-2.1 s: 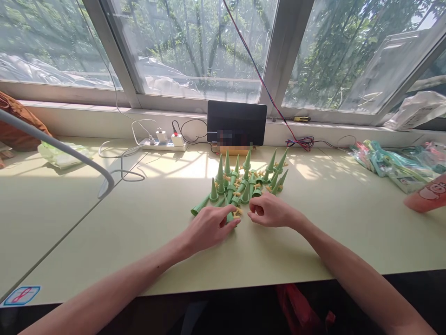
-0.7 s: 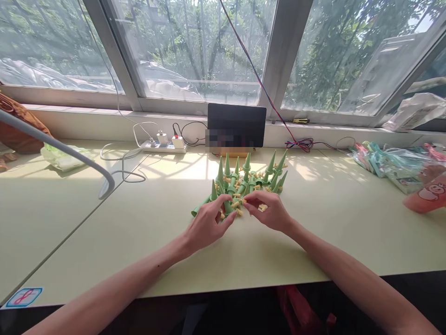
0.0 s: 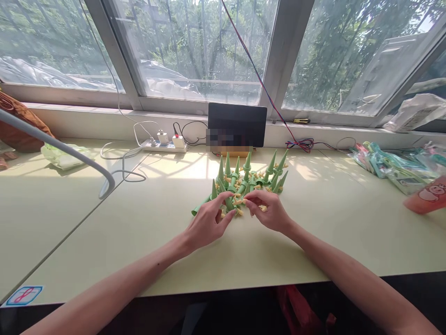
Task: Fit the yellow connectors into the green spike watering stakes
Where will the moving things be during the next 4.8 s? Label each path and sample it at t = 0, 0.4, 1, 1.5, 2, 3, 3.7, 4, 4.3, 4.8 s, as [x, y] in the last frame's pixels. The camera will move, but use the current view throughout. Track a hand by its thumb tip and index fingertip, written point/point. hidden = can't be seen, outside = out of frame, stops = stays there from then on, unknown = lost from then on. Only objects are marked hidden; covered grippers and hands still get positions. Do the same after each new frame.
yellow connector: [242, 201] [241, 203] [241, 204] [240, 207] stops
left hand: [234, 212]/[234, 199] [235, 213]/[236, 199] [236, 213]/[237, 200] [238, 218]/[239, 202] stops
right hand: [246, 202]/[245, 204] [244, 205]/[242, 204] [243, 206]/[241, 205] [242, 206]/[246, 214] [241, 210]/[241, 207] [241, 207]/[251, 218] [240, 210]/[254, 219] [240, 210]/[247, 218] [240, 211]/[253, 219] [239, 211]/[248, 218]

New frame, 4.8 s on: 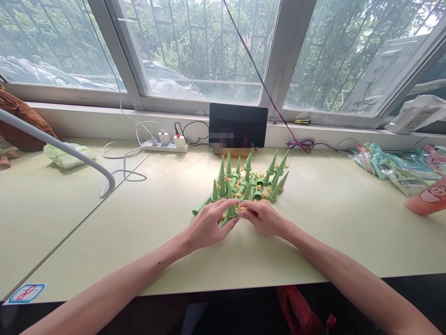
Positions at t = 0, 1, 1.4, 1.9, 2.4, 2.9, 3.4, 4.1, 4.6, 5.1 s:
left hand: [237, 218]/[240, 204] [237, 219]/[241, 206] [236, 217]/[239, 203] [236, 219]/[240, 205] [236, 218]/[240, 204] [236, 219]/[241, 207] [237, 219]/[241, 207] [237, 217]/[237, 207] [237, 216]/[232, 212] [237, 216]/[231, 211]
right hand: [240, 211]/[249, 218] [241, 210]/[252, 220] [241, 209]/[244, 213] [242, 209]/[250, 218] [242, 211]/[247, 217] [241, 211]/[248, 219] [240, 209]/[247, 218] [258, 187]/[265, 200] [257, 192]/[260, 200] [257, 195]/[264, 204]

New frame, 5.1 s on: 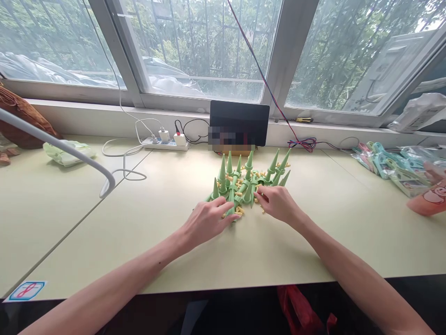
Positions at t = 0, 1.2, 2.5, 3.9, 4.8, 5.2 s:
green spike watering stake: [231, 205] [233, 221] stops
green spike watering stake: [207, 199] hidden [211, 186] [231, 200] stops
yellow connector: [256, 194] [257, 202] [245, 205] [243, 204] [241, 206] [239, 208]
left hand: [237, 215]/[232, 210] [209, 193]/[207, 202] [211, 189]/[205, 196] [237, 203]/[234, 210] [237, 205]/[230, 210] [237, 205]/[230, 211]
right hand: [257, 194]/[265, 203] [260, 201]/[268, 207] [248, 206]/[254, 211] [245, 200]/[245, 213] [243, 206]/[244, 210] [241, 208]/[243, 211]

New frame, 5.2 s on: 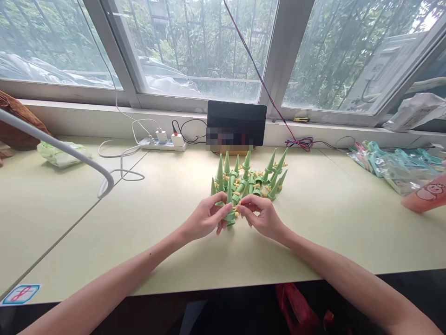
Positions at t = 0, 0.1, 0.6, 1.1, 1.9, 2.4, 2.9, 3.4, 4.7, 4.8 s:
left hand: [235, 205]/[228, 211] [235, 205]/[228, 211] [234, 205]/[233, 211] [234, 207]/[238, 205] [236, 213]/[238, 205] [236, 215]/[233, 203] [235, 215]/[232, 199] [232, 215]/[234, 198] [232, 209]/[230, 192] [232, 209]/[230, 192]
right hand: [238, 208]/[241, 211] [238, 208]/[241, 211] [240, 205]/[239, 202] [240, 208]/[237, 199] [240, 206]/[236, 201] [239, 207]/[237, 201] [239, 206]/[240, 213] [239, 206]/[243, 216] [241, 204]/[238, 203] [242, 204]/[237, 205]

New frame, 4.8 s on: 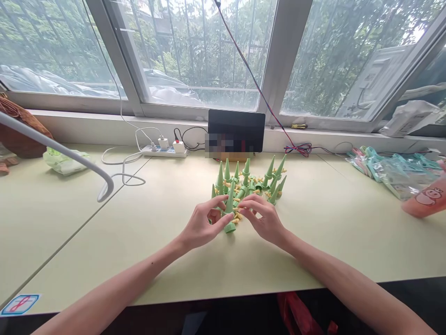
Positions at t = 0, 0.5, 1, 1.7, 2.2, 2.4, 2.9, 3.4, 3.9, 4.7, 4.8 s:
green spike watering stake: [230, 202] [237, 208] [236, 206] [233, 204] [233, 204] [233, 203] [234, 205] [231, 202] [232, 202] [234, 207] [235, 206]
left hand: [232, 215]/[231, 198] [233, 222]/[239, 204] [232, 219]/[236, 202] [233, 212]/[234, 200] [233, 216]/[234, 201] [233, 216]/[234, 200] [233, 217]/[236, 201] [233, 214]/[231, 199] [234, 213]/[232, 204] [235, 218]/[235, 208] [235, 219]/[235, 208]
right hand: [242, 210]/[238, 211] [241, 208]/[245, 220] [242, 205]/[243, 215] [242, 212]/[240, 215] [240, 215]/[243, 222] [239, 215]/[244, 223] [239, 214]/[247, 222] [240, 211]/[242, 210] [244, 214]/[240, 215] [243, 214]/[244, 221] [241, 213]/[245, 221]

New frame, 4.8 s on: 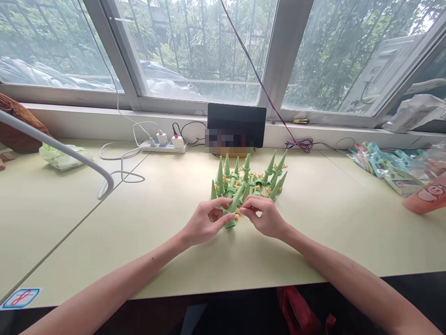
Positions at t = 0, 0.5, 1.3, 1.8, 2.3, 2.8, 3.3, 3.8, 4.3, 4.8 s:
left hand: [235, 215]/[235, 203] [236, 215]/[239, 203] [234, 206]/[234, 200] [235, 208]/[238, 201] [234, 210]/[237, 199] [234, 212]/[236, 199] [232, 206]/[231, 197] [234, 207]/[231, 202] [237, 210]/[233, 207] [236, 214]/[236, 203]
right hand: [241, 209]/[246, 217] [242, 206]/[249, 217] [243, 204]/[242, 206] [243, 208]/[243, 213] [239, 211]/[243, 216] [240, 211]/[246, 216] [238, 210]/[240, 207] [241, 214]/[239, 215] [243, 215]/[239, 220] [240, 209]/[245, 218]

